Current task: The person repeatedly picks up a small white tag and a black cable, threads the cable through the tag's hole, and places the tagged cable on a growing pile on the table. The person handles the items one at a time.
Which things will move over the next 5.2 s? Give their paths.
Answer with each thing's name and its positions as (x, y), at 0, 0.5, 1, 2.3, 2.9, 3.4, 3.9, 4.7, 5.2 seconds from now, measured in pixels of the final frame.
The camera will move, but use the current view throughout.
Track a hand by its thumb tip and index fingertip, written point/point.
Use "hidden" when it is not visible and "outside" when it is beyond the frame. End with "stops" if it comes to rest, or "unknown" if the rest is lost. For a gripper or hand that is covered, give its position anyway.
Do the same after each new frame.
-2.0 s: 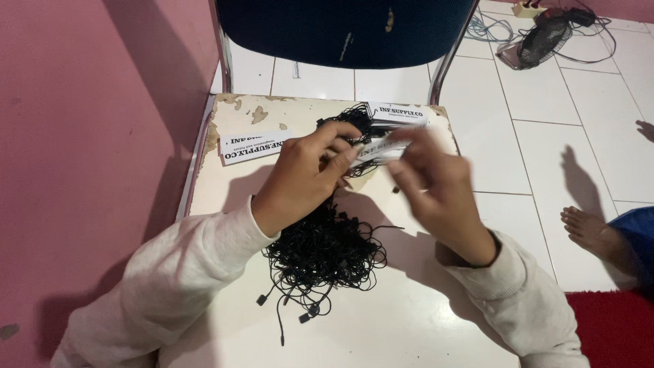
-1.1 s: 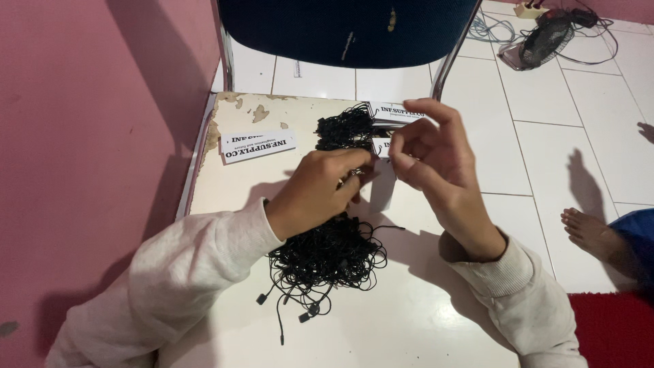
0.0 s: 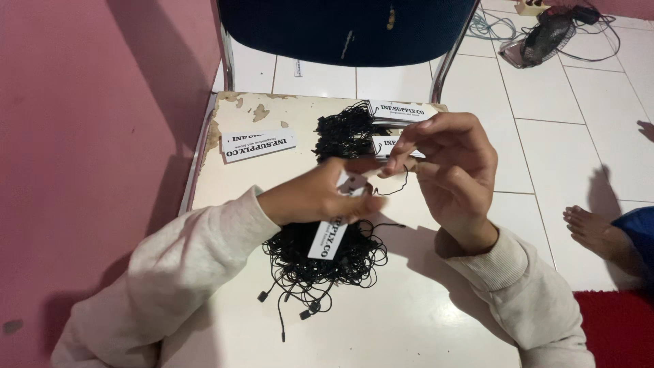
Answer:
white printed tag: (335, 220) (323, 204) (341, 209) (367, 220) (366, 211) (365, 211) (359, 210) (382, 217) (379, 233)
black cable: (401, 184) (393, 181) (385, 178) (382, 173) (383, 179) (383, 175) (371, 167) (396, 160) (375, 182)
left hand: (386, 207)/(402, 179) (366, 171)/(368, 194) (369, 184)/(381, 187) (369, 215)/(380, 189) (372, 201)/(381, 179) (370, 200)/(380, 177) (350, 188)/(354, 185) (369, 192)/(382, 159) (376, 201)/(384, 174)
right hand: (424, 168)/(424, 134) (374, 160)/(355, 164) (421, 153)/(412, 180) (420, 165)/(410, 191) (427, 168)/(416, 196) (418, 165)/(412, 194) (394, 152)/(395, 184) (446, 142)/(414, 149) (429, 153)/(403, 184)

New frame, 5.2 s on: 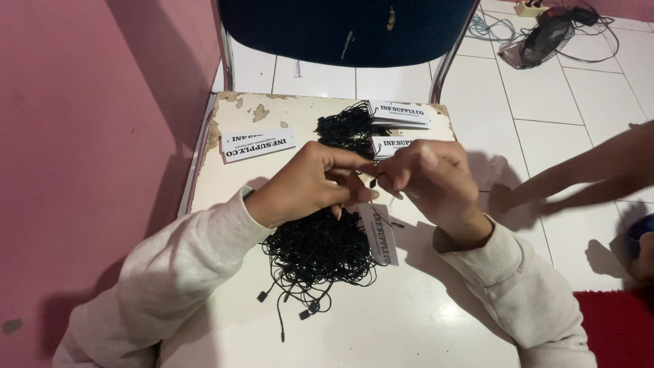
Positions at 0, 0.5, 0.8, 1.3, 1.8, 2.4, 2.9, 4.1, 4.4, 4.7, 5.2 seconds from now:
white printed tag: (378, 233) (370, 224) (397, 179) (426, 134) (407, 147) stops
black cable: (374, 182) (351, 175) (333, 122) (364, 138) (346, 146) hidden hidden hidden hidden hidden hidden
white printed tag: (257, 146) (257, 146) (257, 146) (257, 146) (257, 146) (266, 142) (268, 140) (300, 132) (303, 134) (306, 140) (330, 263)
black cable: hidden hidden hidden hidden hidden hidden hidden hidden hidden (340, 213) (342, 192)
left hand: (374, 200)/(383, 174) (353, 141)/(354, 133) (313, 103)/(313, 99) (337, 133)/(336, 133) (315, 153)/(316, 144) (280, 153)/(276, 133) (281, 155)/(274, 132) (308, 125)/(299, 125) (312, 129)/(303, 130) (315, 133)/(308, 134) (346, 258)/(342, 256)
right hand: (427, 152)/(402, 183) (352, 210)/(335, 153) (386, 167)/(370, 134) (413, 153)/(403, 120) (386, 159)/(382, 135) (393, 150)/(392, 124) (394, 149)/(394, 124) (371, 198)/(371, 199) (340, 220)/(338, 213) (340, 221)/(342, 219) (403, 159)/(394, 171)

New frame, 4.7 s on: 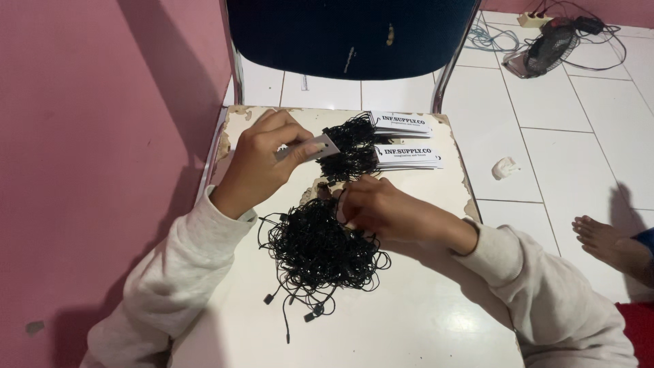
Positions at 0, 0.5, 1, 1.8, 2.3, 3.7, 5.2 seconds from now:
white printed tag: (309, 148) (329, 259) (319, 261) (323, 223) (322, 219) (348, 249) (402, 141)
black cable: (344, 220) (342, 196) (348, 219) (362, 188) (355, 195) (363, 189) (351, 140)
left hand: (319, 143)/(312, 144) (348, 259)/(345, 258) (347, 256)/(341, 262) (335, 198)/(342, 206) (329, 195)/(337, 203) (348, 210)/(340, 182) (321, 141)/(321, 136)
right hand: (344, 227)/(346, 225) (399, 164)/(390, 176) (355, 225)/(357, 235) (375, 194)/(373, 195) (370, 208)/(372, 209) (387, 180)/(378, 152) (403, 150)/(392, 125)

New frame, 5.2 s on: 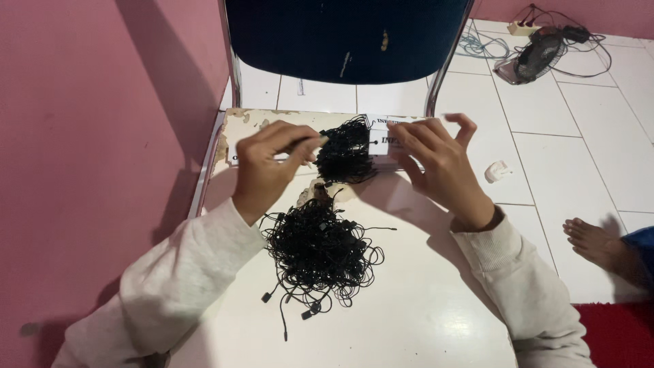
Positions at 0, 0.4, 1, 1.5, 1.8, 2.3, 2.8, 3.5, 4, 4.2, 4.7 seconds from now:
black cable: (347, 140) (357, 153) hidden hidden hidden hidden hidden hidden hidden hidden hidden
white printed tag: (267, 144) (267, 144) (267, 144) (267, 144) (284, 138) (286, 133) (283, 133) (321, 131) (352, 210) (322, 238) (316, 237)
black cable: hidden hidden hidden hidden hidden hidden hidden hidden (358, 208) (360, 209) (344, 210)
left hand: (319, 141)/(319, 136) (335, 152)/(334, 149) (317, 149)/(318, 137) (285, 163)/(283, 143) (287, 165)/(285, 145) (289, 159)/(285, 135) (288, 151)/(285, 129) (318, 155)/(318, 128) (335, 224)/(348, 215) (328, 252)/(346, 246) (319, 243)/(340, 244)
right hand: (397, 151)/(387, 127) (408, 158)/(393, 137) (396, 166)/(392, 140) (396, 167)/(390, 146) (397, 168)/(389, 148) (396, 167)/(392, 150) (395, 166)/(392, 152) (344, 252)/(346, 238) (359, 211)/(363, 210) (372, 192)/(378, 195) (352, 212)/(336, 208)

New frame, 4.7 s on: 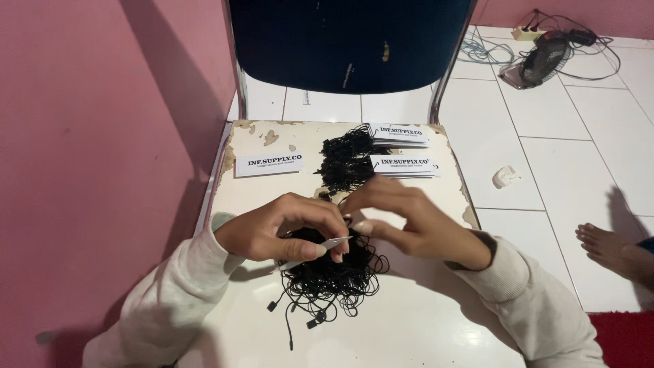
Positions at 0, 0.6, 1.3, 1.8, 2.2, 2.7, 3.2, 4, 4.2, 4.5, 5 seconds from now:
white printed tag: (315, 251) (335, 259) (333, 250) (329, 223) (329, 221) (328, 219) (327, 214) (333, 212) (336, 213) (343, 217) (389, 233)
black cable: (347, 220) (353, 223) (358, 225) (368, 217) (361, 219) (363, 216) (357, 212) (367, 211) (369, 211) (369, 206) (386, 202)
left hand: (323, 254)/(344, 253) (334, 266)/(348, 266) (336, 264)/(348, 250) (348, 240)/(351, 205) (347, 237)/(352, 205) (346, 235)/(351, 203) (347, 230)/(352, 194) (342, 208)/(342, 208) (342, 208)/(341, 204) (338, 201)/(334, 195) (394, 230)/(390, 226)
right hand: (356, 222)/(340, 218) (452, 201)/(456, 218) (369, 227)/(364, 232) (382, 223)/(379, 221) (377, 225)/(374, 223) (375, 221)/(374, 219) (365, 214)/(361, 212) (360, 215)/(362, 211) (360, 214)/(360, 208) (409, 186)/(397, 151) (396, 199)/(391, 173)

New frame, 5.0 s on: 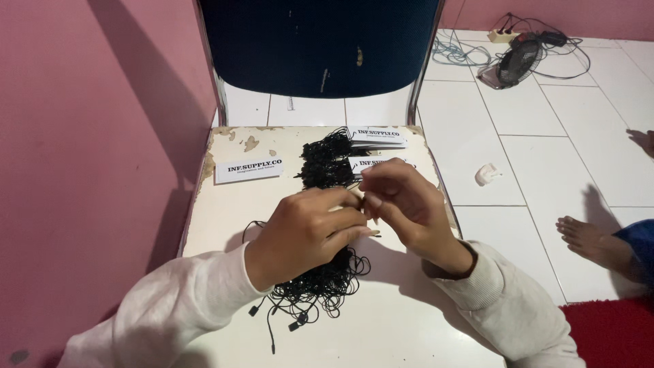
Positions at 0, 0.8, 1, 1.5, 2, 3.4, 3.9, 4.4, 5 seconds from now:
white printed tag: (363, 232) (377, 149) (402, 159) (380, 160) (382, 165) (380, 165) (380, 165) (380, 165) hidden
black cable: (362, 202) (332, 130) (355, 149) (338, 171) hidden hidden hidden hidden hidden
white printed tag: (248, 170) (248, 170) (248, 170) (248, 170) (248, 170) (247, 174) (310, 183) (282, 171) (267, 238)
black cable: hidden hidden hidden hidden hidden hidden hidden (255, 309) (345, 175)
left hand: (369, 229)/(366, 226) (304, 120)/(288, 120) (327, 155)/(322, 156) (316, 178)/(311, 177) (266, 180)/(264, 147) (277, 189)/(274, 147) (324, 193)/(324, 173) (301, 170)/(293, 169) (301, 240)/(291, 240)
right hand: (372, 199)/(365, 174) (357, 178)/(368, 138) (381, 167)/(392, 132) (370, 179)/(370, 150) (371, 181)/(372, 146) (379, 173)/(380, 152) (348, 187)/(354, 193) (253, 317)/(258, 291) (361, 161)/(348, 159)

